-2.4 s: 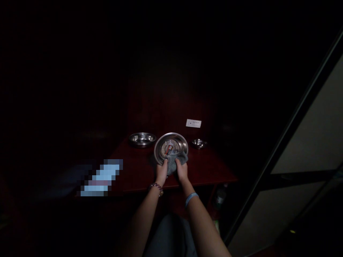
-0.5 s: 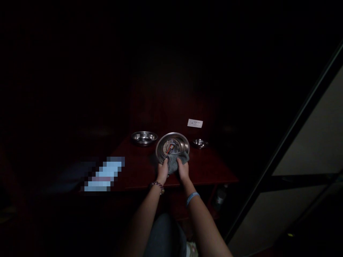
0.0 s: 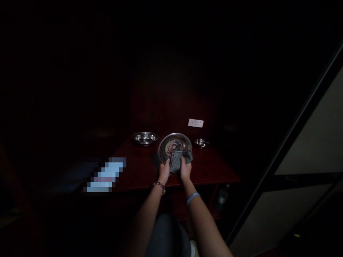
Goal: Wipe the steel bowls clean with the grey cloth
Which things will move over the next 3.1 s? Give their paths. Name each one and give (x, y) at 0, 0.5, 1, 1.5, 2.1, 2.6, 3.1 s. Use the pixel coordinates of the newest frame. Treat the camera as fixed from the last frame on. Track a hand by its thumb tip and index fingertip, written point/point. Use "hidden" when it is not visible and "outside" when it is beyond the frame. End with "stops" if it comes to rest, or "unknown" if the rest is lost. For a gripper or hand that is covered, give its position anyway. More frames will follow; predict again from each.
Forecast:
right hand: (182, 157)/(181, 157) (180, 157)/(179, 157) (180, 158)/(179, 157) (179, 157)/(179, 156) (178, 156)/(179, 154) (181, 156)/(188, 157) (184, 155)/(191, 159)

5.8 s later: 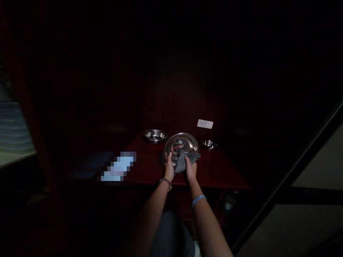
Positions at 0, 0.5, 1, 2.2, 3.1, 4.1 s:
left hand: (171, 153)/(173, 151) (172, 152)/(176, 150) (179, 158)/(178, 153) stops

